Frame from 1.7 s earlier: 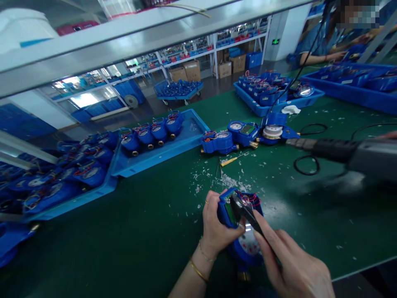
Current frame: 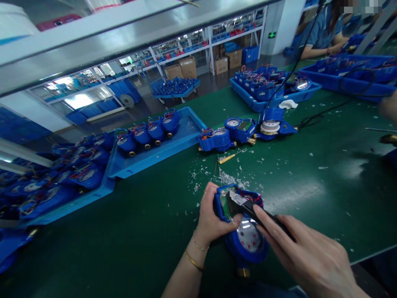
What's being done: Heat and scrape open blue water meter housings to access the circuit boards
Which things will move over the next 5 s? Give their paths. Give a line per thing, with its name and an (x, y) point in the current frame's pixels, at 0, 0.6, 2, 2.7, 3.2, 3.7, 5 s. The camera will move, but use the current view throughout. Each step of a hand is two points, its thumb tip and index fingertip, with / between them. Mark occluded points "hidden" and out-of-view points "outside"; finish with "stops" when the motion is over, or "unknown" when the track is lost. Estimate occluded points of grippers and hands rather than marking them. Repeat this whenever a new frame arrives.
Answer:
blue water meter with exposed LCD board: (243, 222) (244, 223) (234, 222) (237, 226) (238, 229) (239, 231) (242, 237)
black utility knife: (257, 214) (271, 187) (266, 203) (265, 208) (264, 211) (263, 206) (326, 222)
left hand: (241, 215)/(225, 198) (247, 226)/(218, 187) (235, 211)/(232, 184) (237, 210)/(232, 186) (237, 205)/(230, 184) (236, 205)/(231, 184) (265, 233)/(255, 200)
right hand: (267, 230)/(255, 207) (264, 196)/(263, 197) (279, 215)/(265, 194) (271, 216)/(261, 196) (269, 216)/(260, 197) (266, 212)/(261, 194) (342, 236)/(316, 207)

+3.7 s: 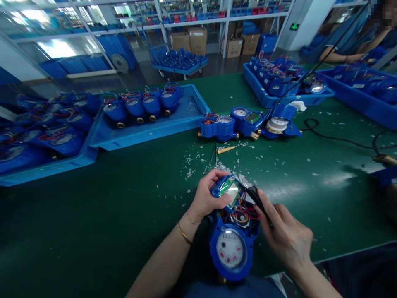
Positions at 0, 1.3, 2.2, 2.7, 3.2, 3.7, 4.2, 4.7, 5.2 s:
blue water meter with exposed LCD board: (233, 225) (234, 231) (236, 233) (237, 235) (235, 234) (235, 233) (236, 232) (236, 231) (242, 235)
black utility knife: (259, 204) (325, 229) (303, 243) (292, 246) (293, 246) (293, 246) (293, 245) (302, 242) (319, 251)
left hand: (234, 199)/(230, 177) (258, 231)/(252, 197) (257, 230)/(257, 201) (256, 228)/(254, 202) (252, 226)/(247, 198) (253, 225)/(247, 196) (254, 221)/(243, 196) (253, 219)/(243, 191) (258, 224)/(249, 193)
right hand: (260, 209)/(260, 191) (338, 245)/(317, 214) (328, 164)/(313, 158) (335, 275)/(285, 237) (328, 271)/(286, 236) (333, 280)/(289, 243) (305, 263)/(283, 230) (304, 251)/(282, 224) (344, 273)/(311, 230)

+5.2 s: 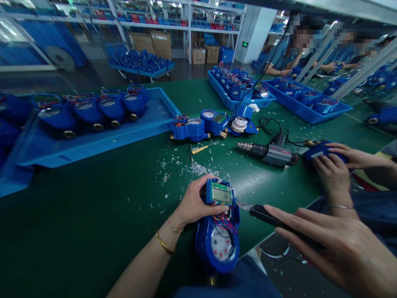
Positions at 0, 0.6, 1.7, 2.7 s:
black utility knife: (273, 219) (260, 220) (264, 219) (246, 212)
left hand: (231, 212)/(222, 187) (232, 209)/(222, 186) (232, 208)/(223, 183) (230, 203)/(219, 181)
right hand: (289, 229)/(267, 204) (271, 241)/(260, 208) (276, 235)/(263, 208) (253, 229)/(250, 205)

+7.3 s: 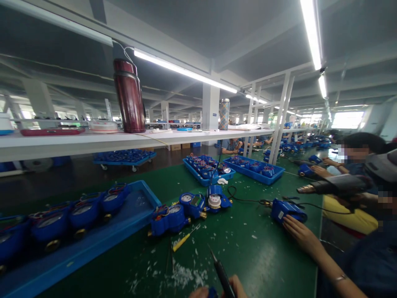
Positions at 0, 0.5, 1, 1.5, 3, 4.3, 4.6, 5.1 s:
black utility knife: (222, 276) (227, 285) (227, 275) (244, 271) outside (242, 278) stops
right hand: (291, 228)/(286, 224) (268, 250)/(263, 240) outside (233, 297)/(240, 293) outside outside outside outside

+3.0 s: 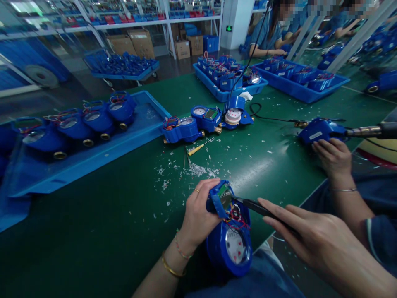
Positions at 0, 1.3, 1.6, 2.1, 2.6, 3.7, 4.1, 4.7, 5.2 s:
black utility knife: (261, 210) (253, 183) stops
left hand: (228, 204)/(223, 185) (233, 206)/(223, 184) (229, 208)/(222, 185) (231, 208)/(225, 186) (228, 207)/(222, 185) (232, 211)/(229, 188) (235, 210)/(228, 188) (232, 209)/(227, 188) (235, 211)/(229, 189)
right hand: (270, 221)/(259, 199) (238, 194)/(238, 195) (236, 193)/(232, 196) (236, 195)/(231, 194) (243, 194)/(241, 192) (241, 195)/(240, 199) (241, 198)/(235, 196) (238, 198)/(236, 202) (240, 198)/(238, 202)

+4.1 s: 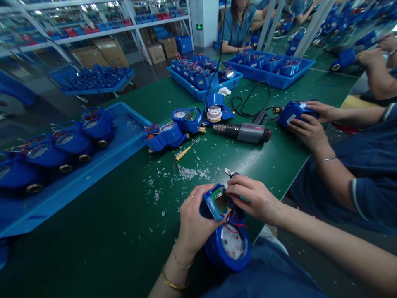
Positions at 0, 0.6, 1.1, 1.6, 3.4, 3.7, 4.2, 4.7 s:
blue water meter with exposed LCD board: (228, 228) (227, 228) (229, 228) (229, 227) (224, 211) (227, 228) stops
left hand: (227, 208)/(216, 188) (224, 208)/(216, 188) (227, 209)/(217, 189) (227, 208)/(216, 188) (217, 204)/(211, 186) (224, 204)/(209, 187) (220, 212)/(204, 189) (221, 212)/(205, 191)
right hand: (231, 195)/(226, 194) (229, 195)/(227, 199) (230, 195)/(229, 200) (229, 195)/(226, 198) (228, 194)/(226, 193) (235, 177)/(233, 177) (232, 183)/(229, 184) (231, 187)/(223, 191)

